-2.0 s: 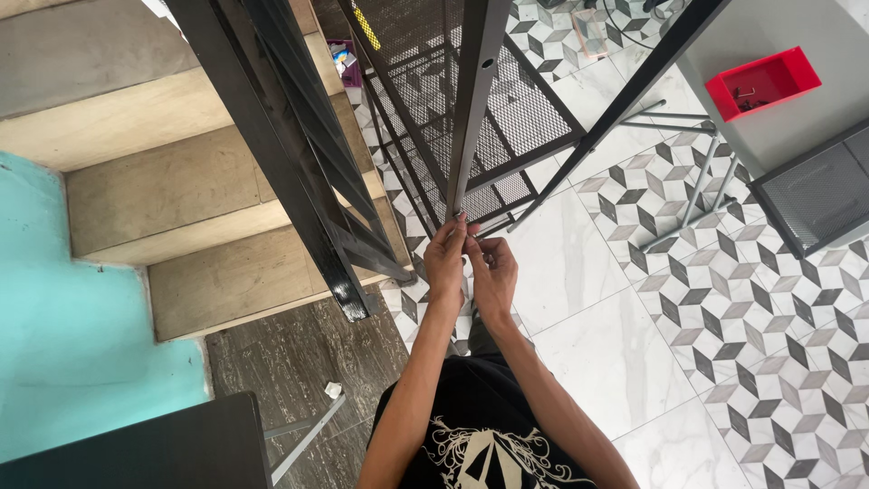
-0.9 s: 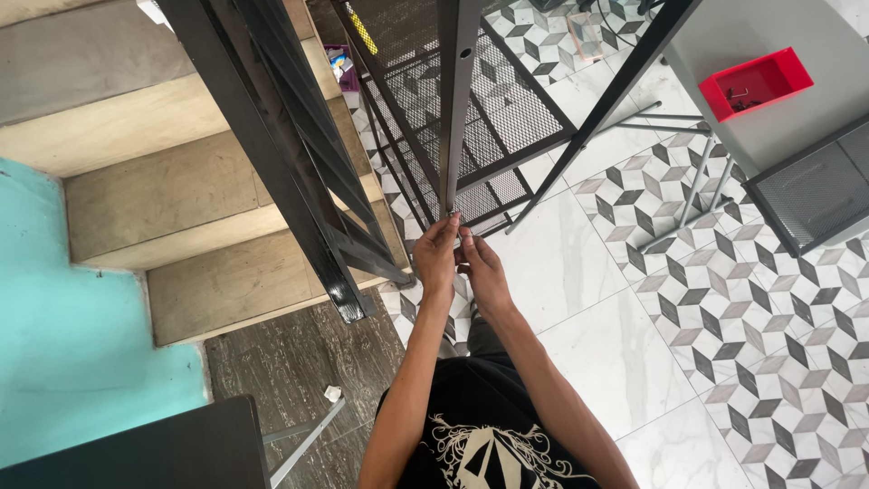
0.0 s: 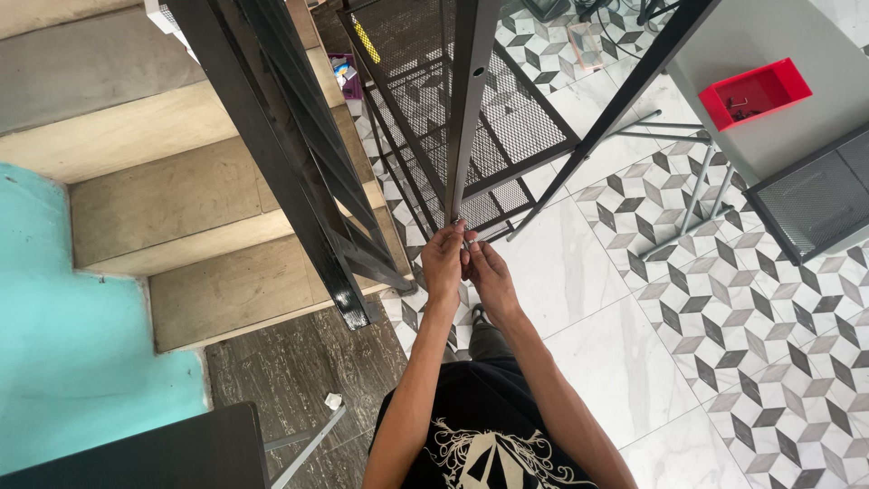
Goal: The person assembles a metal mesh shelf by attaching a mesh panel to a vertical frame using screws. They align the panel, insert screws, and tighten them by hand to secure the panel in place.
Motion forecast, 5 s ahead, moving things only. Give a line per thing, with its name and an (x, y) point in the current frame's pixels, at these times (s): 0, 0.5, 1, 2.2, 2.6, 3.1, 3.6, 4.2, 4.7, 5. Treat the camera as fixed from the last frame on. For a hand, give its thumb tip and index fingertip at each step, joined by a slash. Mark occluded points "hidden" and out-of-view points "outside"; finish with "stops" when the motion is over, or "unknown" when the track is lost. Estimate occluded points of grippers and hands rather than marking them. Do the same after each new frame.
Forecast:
right hand: (475, 245)/(461, 248) (472, 239)/(464, 253) (478, 238)/(464, 259) (471, 241)/(471, 247) (484, 235)/(463, 261) (468, 250)/(471, 247) (478, 239)/(474, 262) (486, 238)/(469, 258) (468, 251)/(475, 258) (487, 240)/(464, 264)

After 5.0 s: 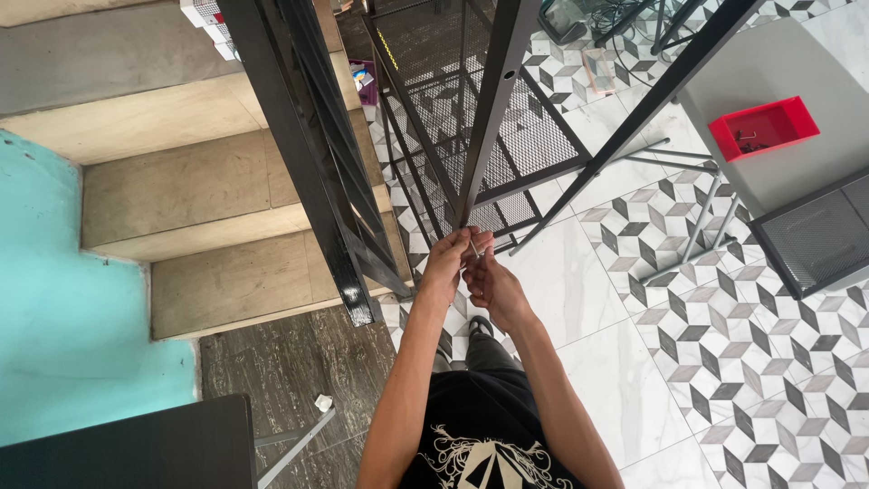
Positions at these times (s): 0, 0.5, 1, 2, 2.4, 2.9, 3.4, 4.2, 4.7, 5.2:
right hand: (494, 246)/(469, 268) (482, 245)/(479, 263) (493, 242)/(473, 261) (487, 244)/(477, 268) (475, 255)/(483, 258) (478, 252)/(482, 261) (490, 245)/(477, 266) (486, 252)/(483, 273) (473, 256)/(482, 268) (465, 265)/(478, 265)

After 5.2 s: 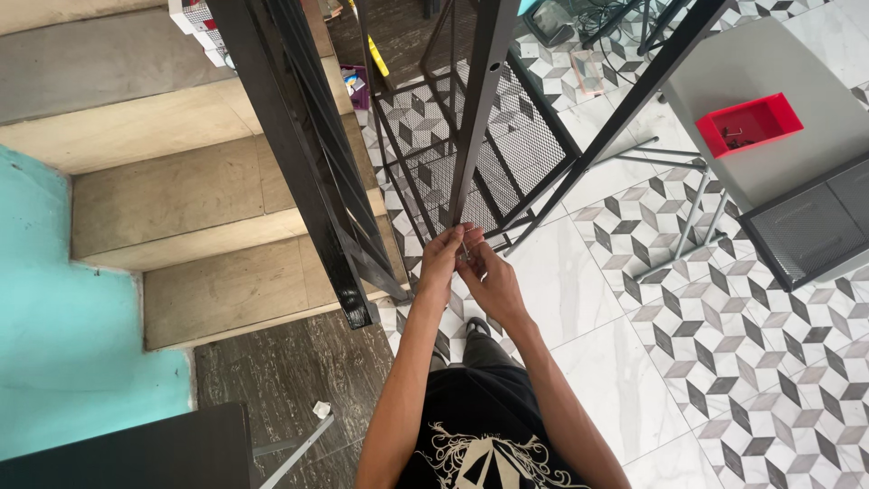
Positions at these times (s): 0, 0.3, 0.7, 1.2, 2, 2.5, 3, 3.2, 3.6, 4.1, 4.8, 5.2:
black metal mesh shelf panel: (494, 122) (494, 122) (494, 122) (494, 122) (494, 122) (494, 122) (494, 122) (494, 122) (494, 122) (494, 122) (526, 84) (522, 82)
silver hex key: (466, 253) (469, 245) (469, 243) (477, 242) (660, 236) (720, 194) (724, 149) (717, 150) (710, 159) (666, 160) (581, 161) (577, 160)
small black screw: hidden hidden hidden (471, 234) (625, 239) (682, 194) (683, 155) (676, 159) hidden hidden hidden hidden
left hand: (460, 228)/(473, 228) (460, 229)/(474, 231) (457, 225)/(471, 233) (461, 234)/(474, 240) (624, 248)/(619, 254) (683, 195)/(673, 204) (683, 153)/(680, 162) (674, 155)/(672, 163) (660, 165)/(661, 165) (611, 167)/(609, 173) (541, 156)/(536, 159) (548, 154)/(544, 160)
right hand: (459, 262)/(472, 262) (469, 254)/(468, 251) (469, 253)/(472, 257) (482, 257)/(476, 260) (639, 240)/(646, 252) (693, 190)/(703, 204) (700, 147)/(709, 158) (697, 146)/(705, 155) (702, 162)/(692, 166) (624, 177)/(609, 190) (590, 163)/(585, 183) (587, 162)/(590, 181)

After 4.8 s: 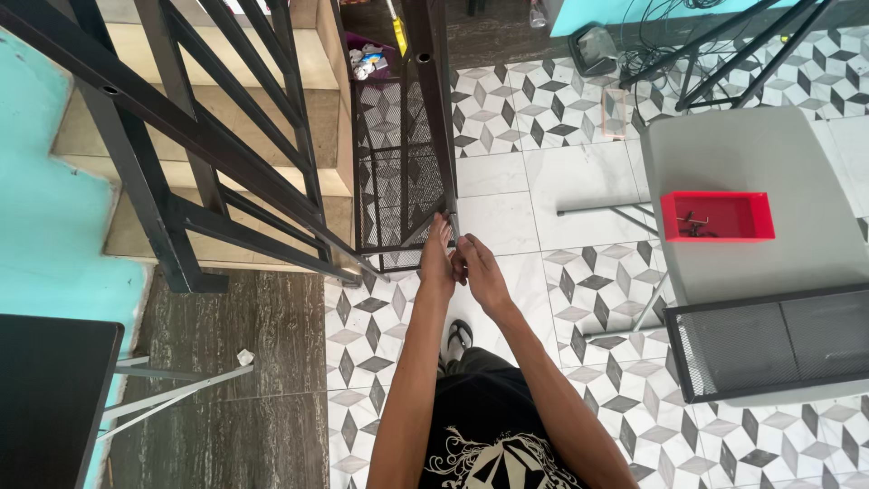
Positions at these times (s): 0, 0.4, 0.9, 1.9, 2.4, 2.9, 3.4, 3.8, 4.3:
black metal mesh shelf panel: (424, 143) (420, 140) (433, 135) (440, 122) (430, 124) (430, 126) (441, 133) (426, 128) (416, 126)
silver hex key: (458, 234) (458, 232) (470, 229) (470, 228) (474, 228) (474, 225) (477, 227) (479, 228) (484, 231)
left hand: (434, 216)/(446, 215) (444, 215)/(452, 217) (466, 224)/(473, 229) (430, 207)/(445, 213) (427, 210)/(434, 209) (429, 208)/(435, 206) (399, 215)/(408, 216) (379, 196)/(390, 220) (374, 199)/(380, 219)
right hand: (465, 238)/(457, 257) (468, 236)/(464, 256) (464, 241)/(469, 250) (477, 238)/(471, 252) (478, 240)/(475, 254) (474, 237)/(472, 251) (476, 238)/(477, 253) (480, 238)/(484, 260) (480, 245)/(490, 258)

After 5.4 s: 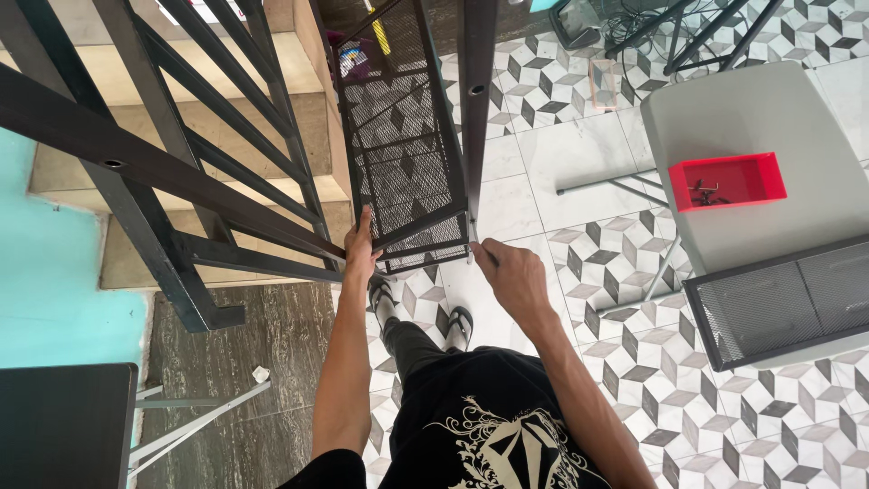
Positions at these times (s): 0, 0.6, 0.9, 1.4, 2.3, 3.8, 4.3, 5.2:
silver hex key: (475, 235) (473, 230) (475, 229) (482, 230) (493, 234) (494, 229) (489, 225) (495, 237)
right hand: (475, 248)/(491, 268) (480, 235)/(471, 263) (478, 236)/(485, 265) (494, 232)/(486, 263) (498, 247)/(510, 266) (506, 233)/(508, 258) (488, 233)/(496, 258) (507, 239)/(501, 255)

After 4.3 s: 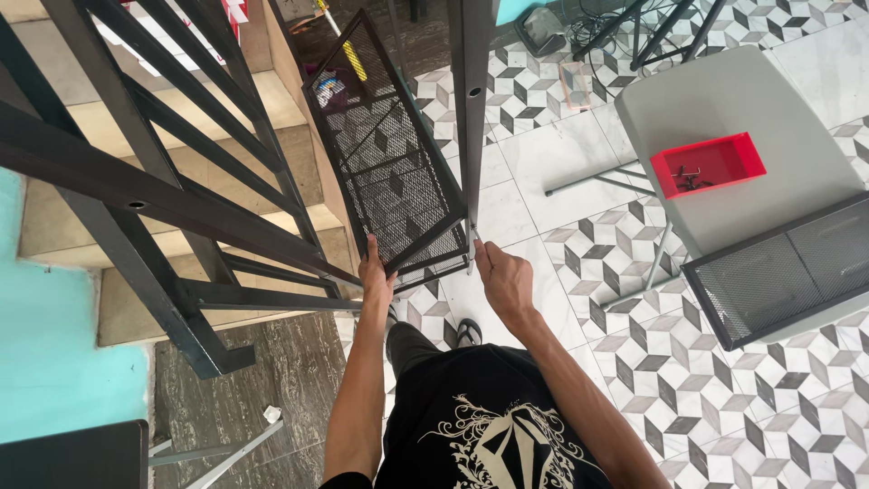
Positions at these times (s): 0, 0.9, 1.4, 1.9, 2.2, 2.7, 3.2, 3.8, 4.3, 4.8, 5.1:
silver hex key: (477, 235) (484, 247) (498, 234) (492, 236) (487, 234) (468, 227) hidden hidden (492, 231) (489, 228) (483, 237)
right hand: (477, 243)/(487, 267) (496, 248)/(492, 263) (490, 245)/(480, 245) (483, 241)/(474, 243) (482, 237)/(473, 238) (465, 241)/(471, 240) (462, 244)/(468, 243) (467, 258)/(465, 250) (496, 229)/(481, 242) (494, 225)/(480, 236) (491, 232)/(481, 237)

